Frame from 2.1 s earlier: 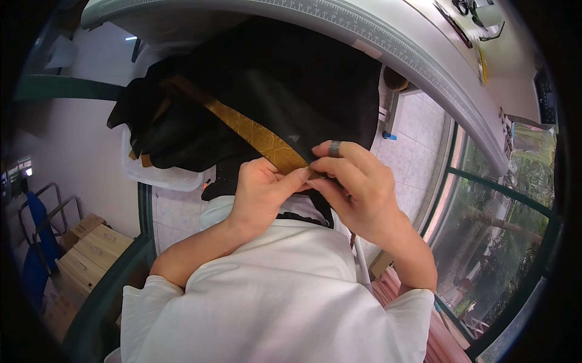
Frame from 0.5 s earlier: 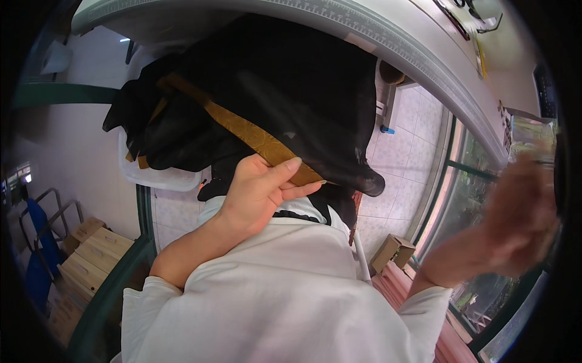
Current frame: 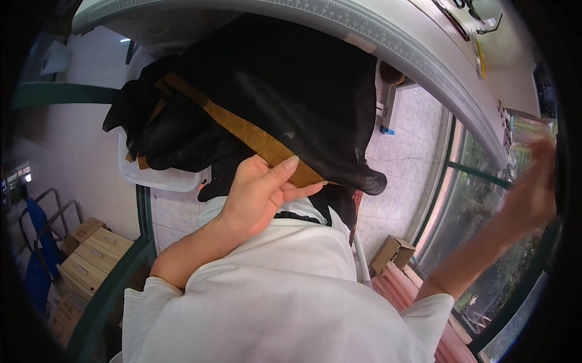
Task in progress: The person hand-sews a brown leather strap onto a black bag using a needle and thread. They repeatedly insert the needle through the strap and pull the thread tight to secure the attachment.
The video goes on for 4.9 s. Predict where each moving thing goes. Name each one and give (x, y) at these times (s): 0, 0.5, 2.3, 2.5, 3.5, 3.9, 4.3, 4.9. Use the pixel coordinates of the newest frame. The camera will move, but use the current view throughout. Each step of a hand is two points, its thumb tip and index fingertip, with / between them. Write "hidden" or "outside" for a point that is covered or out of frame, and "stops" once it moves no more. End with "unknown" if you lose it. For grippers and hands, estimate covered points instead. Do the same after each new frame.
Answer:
left hand: (292, 159)/(312, 154) (292, 164)/(311, 172) (294, 163)/(315, 161) (292, 161)/(313, 158) (291, 164)/(309, 171) (299, 170)/(311, 172) (301, 168)/(310, 166) (298, 158)/(316, 163)
right hand: (545, 148)/(541, 142) (317, 180)/(318, 177) unknown

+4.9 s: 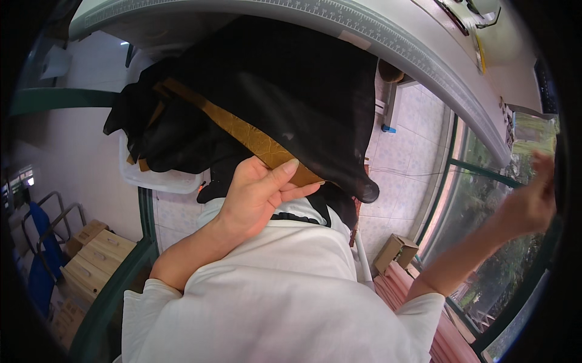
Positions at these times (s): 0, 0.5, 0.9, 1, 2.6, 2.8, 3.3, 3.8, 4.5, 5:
sewing needle with thread: (305, 170) (308, 174) (306, 175) (306, 175) hidden hidden (312, 174) (310, 176) (381, 166) (528, 186)
left hand: (294, 159)/(312, 163) (290, 166)/(308, 176) (290, 166)/(308, 176) (290, 165)/(307, 176) (287, 157)/(308, 156) (293, 160)/(315, 164) (291, 167)/(310, 180) (294, 169)/(310, 180) (295, 168)/(310, 170) (290, 164)/(304, 173)
right hand: (549, 159)/(544, 155) (316, 179)/(317, 178) (313, 180)/(317, 179) (313, 180)/(316, 179) (542, 161)/(544, 154) (395, 176)/(393, 175) (321, 181)/(322, 180) (319, 182)/(321, 179) (390, 183)/(393, 179) unknown

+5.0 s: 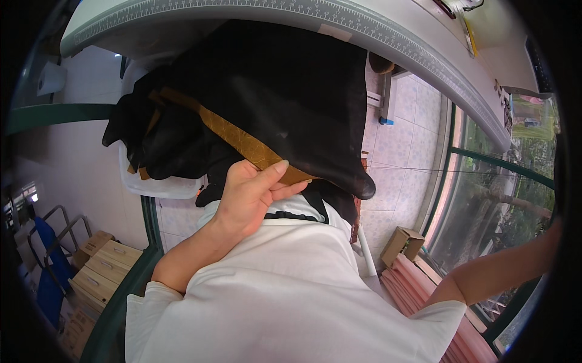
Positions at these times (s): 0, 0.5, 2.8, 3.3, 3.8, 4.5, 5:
black fabric piece with brown strap trim: (255, 112) (269, 112) (246, 173) (220, 194) (109, 291) (260, 144) (280, 142)
left hand: (282, 162)/(296, 170) (283, 157)/(293, 159) unknown

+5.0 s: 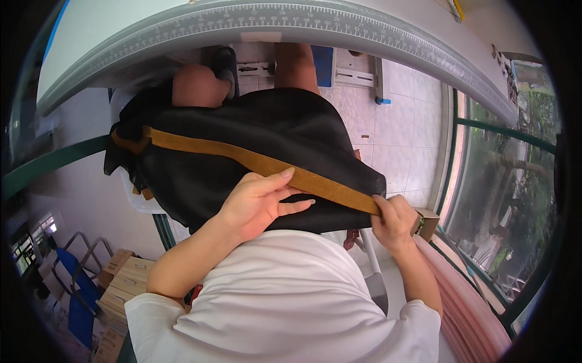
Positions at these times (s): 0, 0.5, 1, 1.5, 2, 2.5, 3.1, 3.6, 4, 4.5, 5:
black fabric piece with brown strap trim: (255, 159) (249, 154) (241, 163) (236, 162) stops
sewing needle with thread: hidden hidden hidden (300, 191) (299, 192) (299, 192) (290, 199) (295, 198) (298, 196) stops
left hand: (286, 170)/(303, 173) (261, 153)/(281, 154) (283, 183)/(303, 187) (279, 188)/(298, 200) (277, 190)/(296, 198) (279, 190)/(298, 201) (290, 200)/(296, 198) (283, 190)/(301, 199) (273, 187)/(291, 194) (280, 191)/(300, 194) (280, 194)/(299, 194)
right hand: (379, 211)/(377, 196) (426, 170)/(425, 172) unknown

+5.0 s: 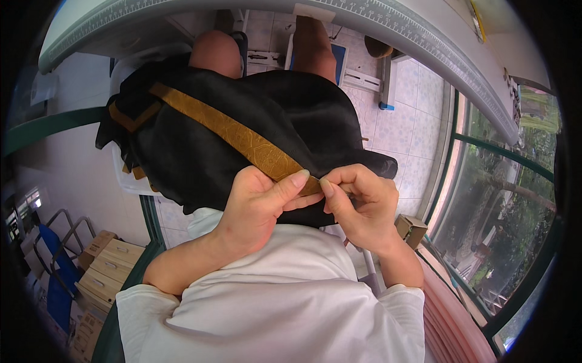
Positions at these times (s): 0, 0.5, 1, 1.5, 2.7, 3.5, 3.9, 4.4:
right hand: (327, 185)/(328, 185) (320, 186)/(329, 176) (452, 218)/(453, 183) (532, 159)/(522, 153) (323, 182)/(327, 183) (315, 182)/(326, 173) (354, 180)/(362, 174) (556, 165)/(551, 158)

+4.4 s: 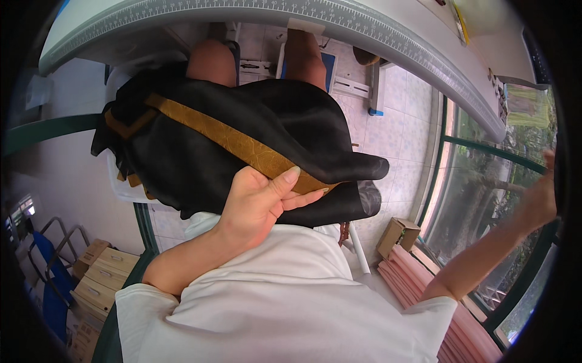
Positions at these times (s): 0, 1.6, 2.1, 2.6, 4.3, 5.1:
right hand: (539, 149)/(533, 144) (307, 178)/(315, 172) unknown

